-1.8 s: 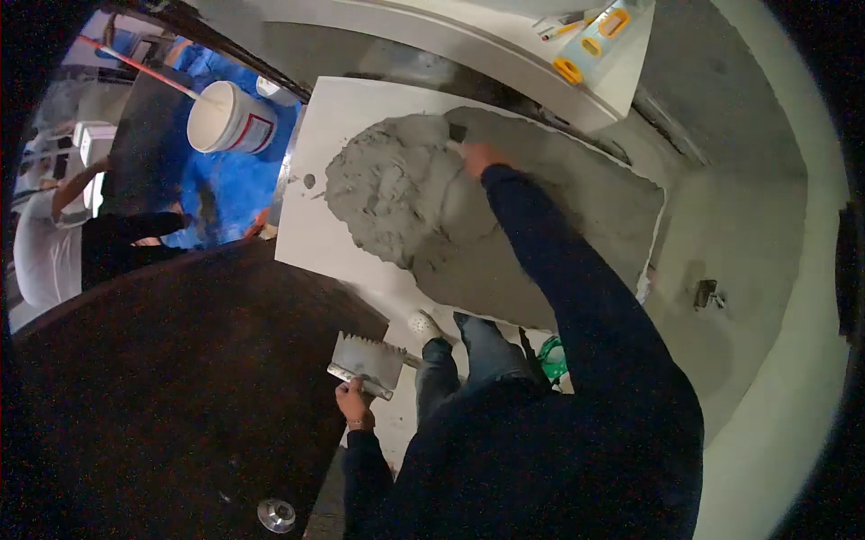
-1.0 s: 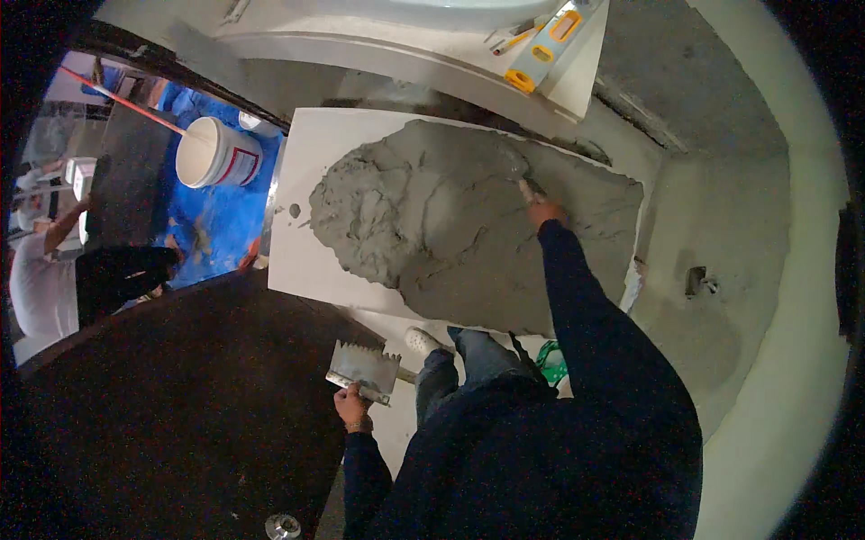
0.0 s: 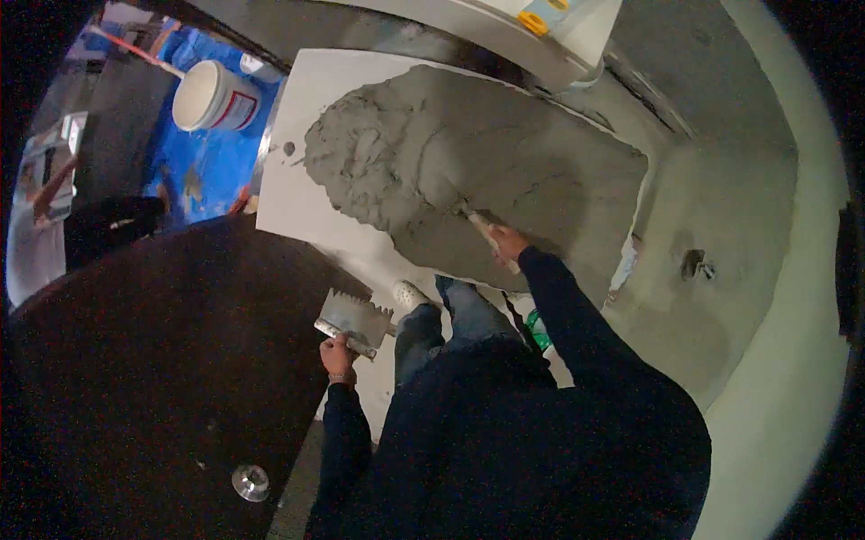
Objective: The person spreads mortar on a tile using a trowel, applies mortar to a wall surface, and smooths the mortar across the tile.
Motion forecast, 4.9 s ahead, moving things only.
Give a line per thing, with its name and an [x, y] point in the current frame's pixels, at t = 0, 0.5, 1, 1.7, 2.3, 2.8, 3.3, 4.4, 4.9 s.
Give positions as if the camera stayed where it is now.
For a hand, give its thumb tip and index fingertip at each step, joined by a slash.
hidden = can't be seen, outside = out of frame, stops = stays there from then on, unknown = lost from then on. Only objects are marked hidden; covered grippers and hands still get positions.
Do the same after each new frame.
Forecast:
pointed trowel with wooden handle: [465, 209] [428, 206] [426, 265] [431, 270] [558, 281] [468, 276] [522, 268] [466, 264] [523, 235]
notched metal trowel: [353, 321] [340, 333] [356, 356] [375, 382] [376, 374] [373, 374] [378, 373] [366, 383] [363, 373]
left hand: [343, 334]/[337, 340] [331, 346]/[326, 350] [349, 366]/[343, 370] [368, 391]/[360, 395] [370, 381]/[359, 385] [365, 383]/[357, 388] [367, 383]/[359, 385] [358, 393]/[351, 396] [352, 384]/[344, 386]
right hand: [491, 231]/[488, 232] [457, 229]/[454, 234] [447, 282]/[447, 270] [436, 297]/[445, 289] [537, 293]/[545, 288] [483, 288]/[484, 271] [520, 290]/[524, 277] [467, 286]/[464, 286] [513, 248]/[520, 251]

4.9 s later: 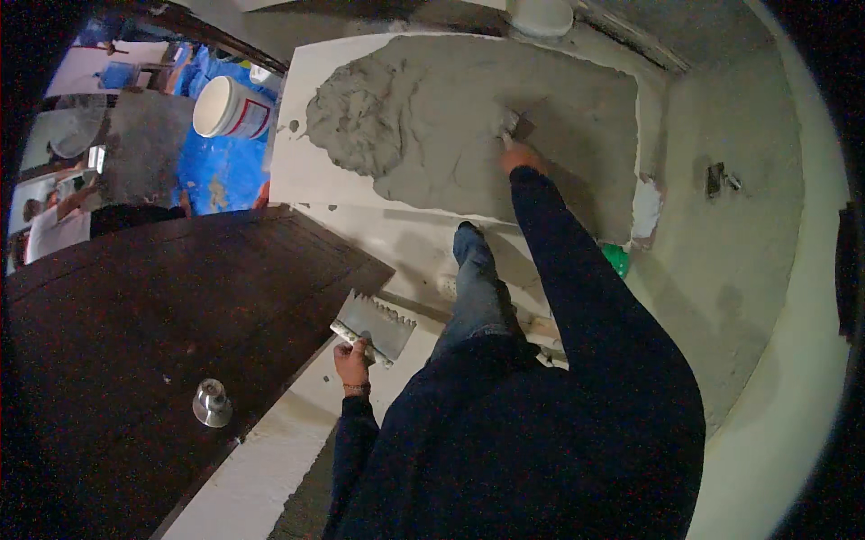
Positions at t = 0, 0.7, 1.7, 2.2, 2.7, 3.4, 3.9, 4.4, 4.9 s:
pointed trowel with wooden handle: [507, 134] [565, 143] [513, 221] [555, 223] [418, 208] [452, 223] [553, 229] [438, 220] [583, 242]
notched metal trowel: [373, 327] [367, 316] [358, 323] [358, 338] [361, 337] [363, 333] [359, 342] [359, 351] [366, 336]
left hand: [361, 340]/[354, 347] [353, 328]/[344, 334] [344, 332]/[333, 333] [347, 349]/[337, 352] [354, 345]/[344, 352] [351, 343]/[347, 351] [349, 353]/[340, 358] [351, 362]/[342, 371] [357, 346]/[345, 349]
right hand: [501, 147]/[512, 155] [566, 150]/[571, 162] [509, 253]/[512, 243] [536, 247]/[551, 238] [425, 222]/[428, 224] [467, 242]/[469, 238] [554, 247]/[558, 242] [453, 226]/[457, 238] [594, 262]/[600, 250]

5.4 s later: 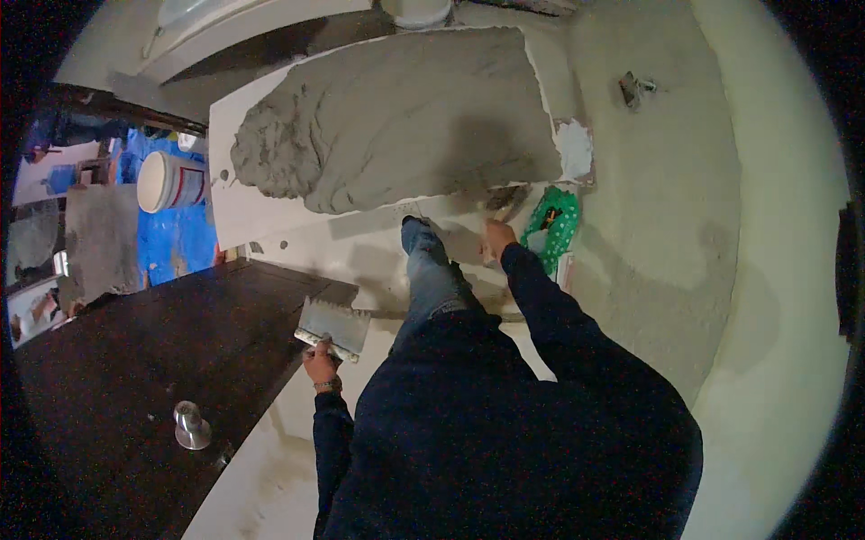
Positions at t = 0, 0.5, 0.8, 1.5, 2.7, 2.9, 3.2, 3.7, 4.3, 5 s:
pointed trowel with wooden handle: [485, 212] [493, 166] [466, 153] hidden [411, 130] [426, 115] [414, 99] [289, 62] [292, 100] [278, 98]
notched metal trowel: [333, 328] [323, 308] [329, 288] [352, 317] [333, 312] [325, 295] [317, 280] [328, 313] [344, 313] [359, 328]
left hand: [327, 340]/[321, 346] [323, 329]/[326, 321] [345, 310]/[339, 302] [379, 312]/[365, 326] [352, 318]/[332, 320] [349, 311]/[331, 311] [337, 296]/[322, 303] [344, 323]/[332, 330] [357, 322]/[348, 331] [375, 341]/[362, 348]
right hand: [490, 229]/[494, 223] [502, 186]/[505, 194] [484, 150]/[484, 169] [406, 94]/[416, 113] [412, 129]/[419, 138] [441, 122]/[446, 134] [441, 116]/[453, 114] [306, 56]/[324, 52] [308, 95]/[318, 93] [306, 90]/[314, 95]

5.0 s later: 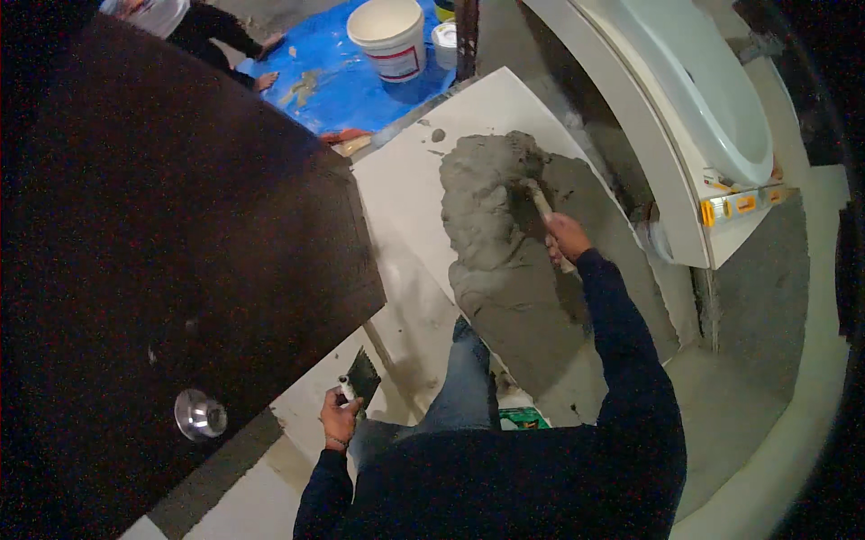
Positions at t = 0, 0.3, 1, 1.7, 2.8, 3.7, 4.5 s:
pointed trowel with wooden handle: [528, 184] [532, 234] [328, 426] [294, 462] [305, 466] [323, 371] [345, 391]
notched metal trowel: [359, 379] [350, 393] [365, 437] [358, 437] [349, 436] [415, 459] [406, 444]
left hand: [359, 401]/[347, 392] [349, 423]/[338, 415] [366, 451]/[365, 448] [359, 450]/[364, 447] [349, 448]/[354, 447] [419, 456]/[420, 458] [431, 486]/[428, 476]
right hand: [547, 219]/[544, 223] [550, 271]/[545, 270] [348, 448]/[359, 439] [299, 461]/[302, 455] [315, 464]/[308, 461] [341, 378]/[345, 377] [372, 411]/[375, 404]

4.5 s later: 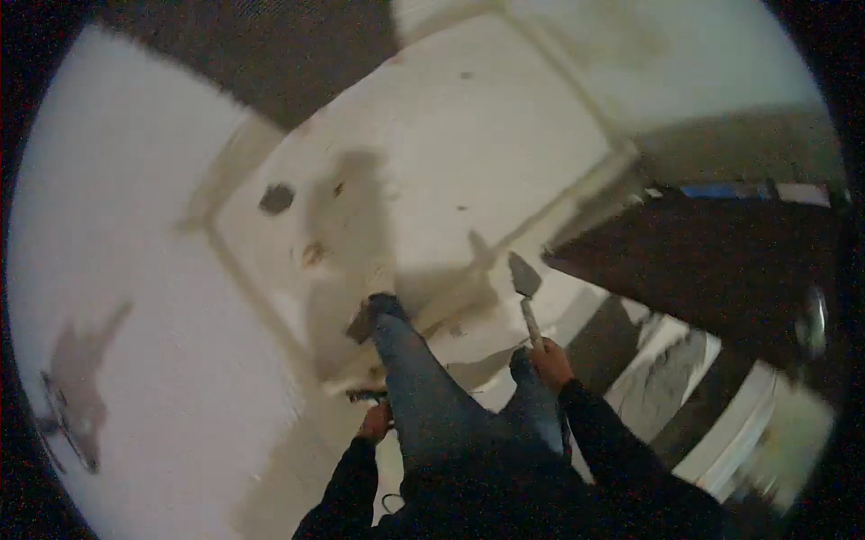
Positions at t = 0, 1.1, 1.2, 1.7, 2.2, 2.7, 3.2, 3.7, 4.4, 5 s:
pointed trowel with wooden handle: [526, 297] [680, 377] [683, 376] [685, 344] [700, 374] [676, 414] [481, 279] [270, 200] [265, 213] [489, 276]
left hand: [398, 422]/[397, 406] [440, 380]/[441, 358] [428, 395]/[423, 376] [426, 427]/[406, 419] [465, 380]/[445, 366] [423, 340]/[426, 324] [400, 327]/[387, 317] [380, 338]/[362, 330] [386, 329]/[377, 325] [392, 317]/[380, 298]
right hand: [531, 350]/[532, 344] [665, 388]/[668, 387] [673, 386]/[674, 387] [674, 369]/[675, 365] [681, 398]/[683, 397] [659, 450]/[659, 445] [514, 357]/[520, 341] [296, 224]/[297, 211] [285, 230]/[290, 223] [511, 335]/[512, 325]

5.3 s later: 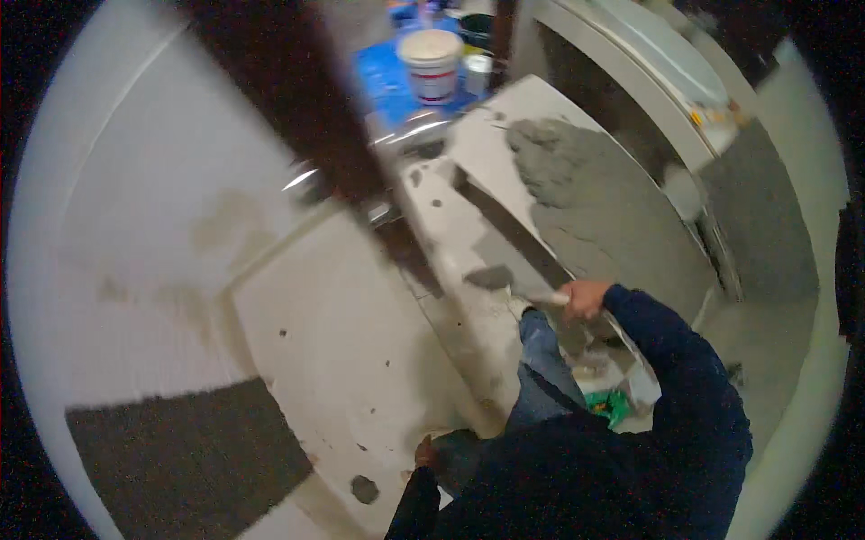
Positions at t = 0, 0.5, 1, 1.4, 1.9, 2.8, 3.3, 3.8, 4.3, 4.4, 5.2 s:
pointed trowel with wooden handle: [514, 289] [560, 240] [545, 186] [556, 169] [586, 169] [360, 455] [354, 483] [364, 496] [365, 450] [368, 427] [585, 238]
left hand: [442, 444]/[430, 436] [453, 377]/[436, 369] [453, 397]/[437, 396] [443, 427]/[428, 422] [444, 446]/[434, 444] [463, 451]/[455, 456] [447, 466]/[446, 472] [450, 470]/[456, 472] [444, 449]/[446, 449] [426, 446]/[416, 444] [706, 462]/[761, 393]
right hand: [570, 316]/[570, 310] [553, 273]/[552, 277] [538, 208]/[538, 213] [555, 203]/[554, 204] [595, 205]/[599, 209] [398, 459]/[394, 452] [368, 477]/[360, 472] [375, 490]/[369, 484] [393, 446]/[388, 437] [393, 425]/[392, 417] [577, 274]/[580, 278]

